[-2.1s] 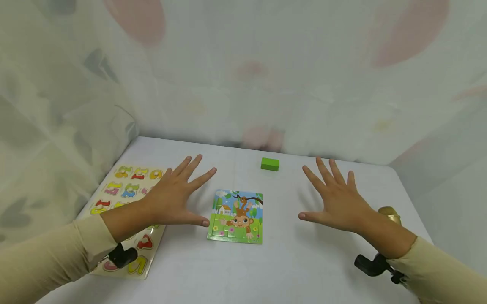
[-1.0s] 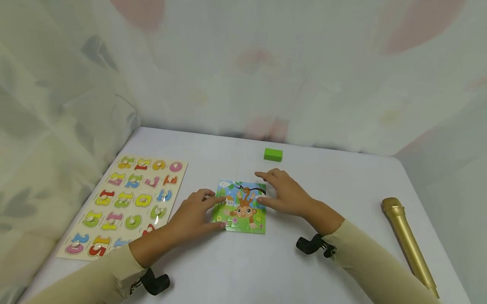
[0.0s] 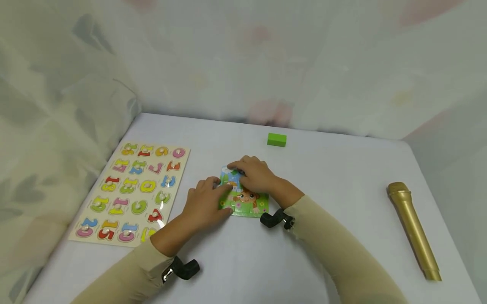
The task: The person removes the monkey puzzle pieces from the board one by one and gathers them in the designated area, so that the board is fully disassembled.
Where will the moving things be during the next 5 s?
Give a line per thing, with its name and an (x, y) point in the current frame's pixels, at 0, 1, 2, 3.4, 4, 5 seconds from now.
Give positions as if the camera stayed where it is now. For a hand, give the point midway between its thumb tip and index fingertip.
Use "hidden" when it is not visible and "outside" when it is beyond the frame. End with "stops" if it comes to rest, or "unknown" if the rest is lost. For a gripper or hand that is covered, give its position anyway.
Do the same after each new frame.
jigsaw piece with cloud and leaves: (229, 176) (229, 174) (230, 174) (231, 175) (253, 172) (284, 176)
right hand: (228, 172) (227, 173) (227, 173) (225, 169) (247, 163) (280, 169)

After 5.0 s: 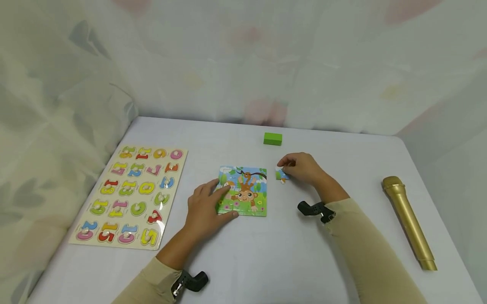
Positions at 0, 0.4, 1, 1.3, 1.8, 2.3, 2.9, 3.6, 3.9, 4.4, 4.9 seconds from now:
right hand: (276, 168) (278, 167) (277, 168) (277, 161) (260, 159) (241, 166) (234, 173) (234, 176) (232, 174) (232, 168) (242, 163)

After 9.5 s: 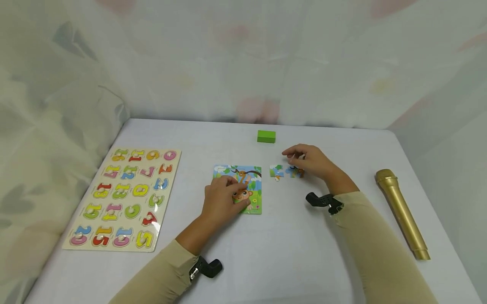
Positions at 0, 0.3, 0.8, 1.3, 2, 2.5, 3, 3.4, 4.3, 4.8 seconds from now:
jigsaw piece with dark branch: (254, 173) (254, 173) (254, 173) (254, 173) (253, 173) (253, 173) (250, 172) (256, 170) (293, 172) (310, 172)
right hand: (281, 158) (272, 159) (256, 163) (244, 170) (239, 178) (240, 177) (241, 170) (246, 167) (284, 165) (303, 165)

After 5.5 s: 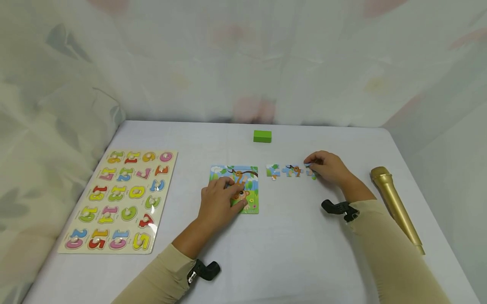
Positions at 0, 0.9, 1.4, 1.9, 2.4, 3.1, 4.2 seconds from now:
left hand: (240, 195) (240, 195) (234, 198) (217, 201) (211, 203) stops
right hand: (304, 164) (305, 163) (293, 162) (271, 163) (242, 166) (219, 181) (220, 182)

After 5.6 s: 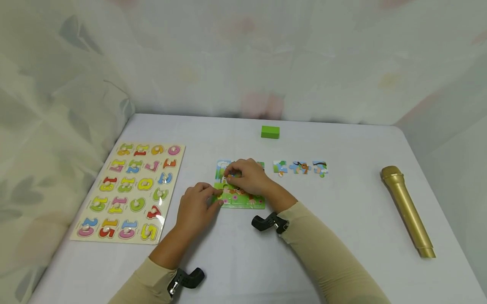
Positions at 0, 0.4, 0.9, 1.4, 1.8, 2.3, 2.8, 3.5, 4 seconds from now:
jigsaw piece with little house: (223, 182) (225, 180) (237, 176) (261, 181) (273, 182) (277, 183) (279, 186) stops
right hand: (219, 178) (221, 176) (232, 170) (256, 173) (269, 179) (274, 181) stops

